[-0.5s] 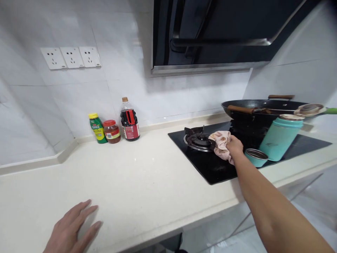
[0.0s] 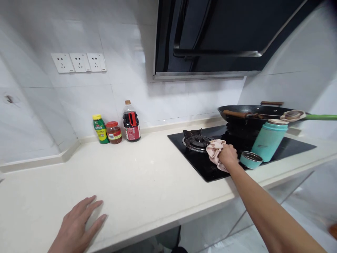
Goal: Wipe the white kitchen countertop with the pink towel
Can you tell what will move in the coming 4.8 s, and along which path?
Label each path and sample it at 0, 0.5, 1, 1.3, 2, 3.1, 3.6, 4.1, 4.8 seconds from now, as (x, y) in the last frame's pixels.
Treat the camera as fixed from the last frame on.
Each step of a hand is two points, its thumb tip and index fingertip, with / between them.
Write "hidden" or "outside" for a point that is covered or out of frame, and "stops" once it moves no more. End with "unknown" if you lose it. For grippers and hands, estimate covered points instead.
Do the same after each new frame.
pink towel: (216, 153) (215, 154) (215, 158) (216, 160) (217, 166) (250, 197) (182, 203) (128, 229) (138, 181)
left hand: (103, 217)/(101, 203) (102, 216)/(101, 203) (101, 215)/(102, 204) (102, 216)/(102, 204) (102, 217)/(101, 204) (103, 216)/(101, 204) (103, 216)/(103, 205) (97, 215)/(102, 205) (93, 215)/(100, 203)
right hand: (218, 150)/(222, 149) (208, 150)/(221, 150) (210, 155)/(220, 154) unknown

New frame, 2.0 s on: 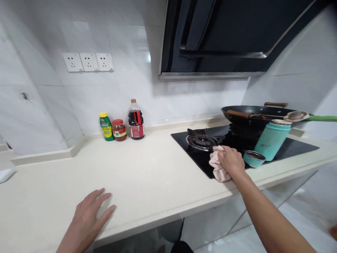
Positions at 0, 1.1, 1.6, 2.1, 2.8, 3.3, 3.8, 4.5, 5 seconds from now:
pink towel: (220, 164) (252, 192) (187, 197) (137, 218) (144, 176) (143, 217) (233, 195) (112, 232) (179, 219)
left hand: (111, 208)/(110, 197) (112, 207)/(110, 196) (112, 207)/(111, 197) (107, 205)/(110, 197) (104, 205)/(109, 195) (103, 204)/(108, 196) (107, 207)/(111, 198) (99, 203)/(107, 194) (109, 209)/(111, 197)
right hand: (221, 153)/(222, 149) (245, 186)/(246, 178) (187, 199)/(186, 192) (141, 222)/(130, 198) (140, 177)/(143, 167) (148, 229)/(139, 205) (236, 202)/(232, 187) (99, 251)/(97, 227) (191, 217)/(181, 212)

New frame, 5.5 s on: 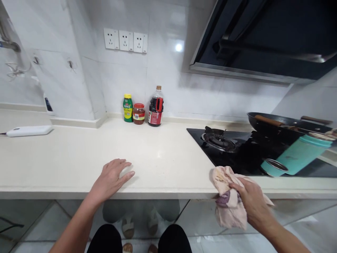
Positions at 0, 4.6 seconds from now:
pink towel: (230, 195) outside
left hand: (132, 173)/(131, 166) outside

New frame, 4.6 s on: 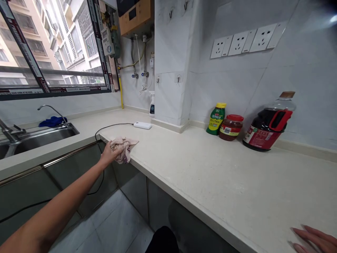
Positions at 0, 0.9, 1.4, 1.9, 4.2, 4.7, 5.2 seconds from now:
pink towel: (122, 148) (252, 217) (152, 143) (181, 139) hidden hidden (189, 132)
left hand: (123, 148)/(114, 141) (247, 236)/(247, 212) (156, 144)/(151, 138) (194, 140)/(189, 135) (228, 138)/(229, 140) (225, 137)/(227, 141) (222, 136)/(226, 138)

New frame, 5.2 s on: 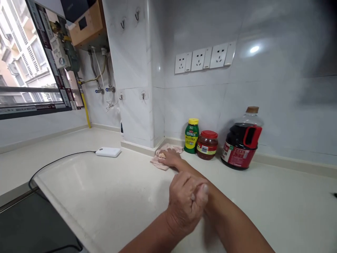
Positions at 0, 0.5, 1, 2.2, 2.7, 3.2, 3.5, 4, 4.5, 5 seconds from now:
pink towel: (165, 157) (184, 169) (284, 196) outside (265, 207) (294, 238) outside hidden (282, 211) (184, 244)
left hand: (203, 185)/(208, 186) (199, 181)/(202, 184) (216, 198)/(218, 205) (221, 210)/(223, 216) (206, 185)/(207, 182) (200, 181)/(203, 183) (205, 187)/(208, 191) (221, 205)/(223, 212) (214, 190)/(217, 192) (204, 187)/(208, 192)
right hand: (158, 160)/(161, 153) (185, 177)/(188, 171) (264, 187)/(270, 181) outside (243, 197)/(249, 188) unknown

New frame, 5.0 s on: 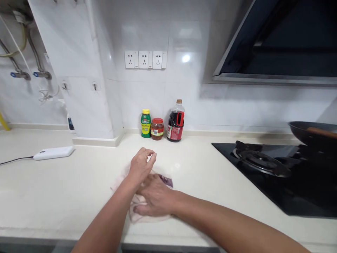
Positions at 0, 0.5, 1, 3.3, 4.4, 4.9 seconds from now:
pink towel: (143, 195) (250, 219) (240, 223) outside hidden hidden
left hand: (153, 155)/(156, 158) (157, 159)/(159, 163) (202, 179)/(200, 176) (289, 204)/(270, 211) (319, 216)/(296, 214) (292, 209)/(289, 219)
right hand: (136, 210)/(133, 190) (260, 244)/(251, 228) (255, 198)/(230, 193) outside unknown

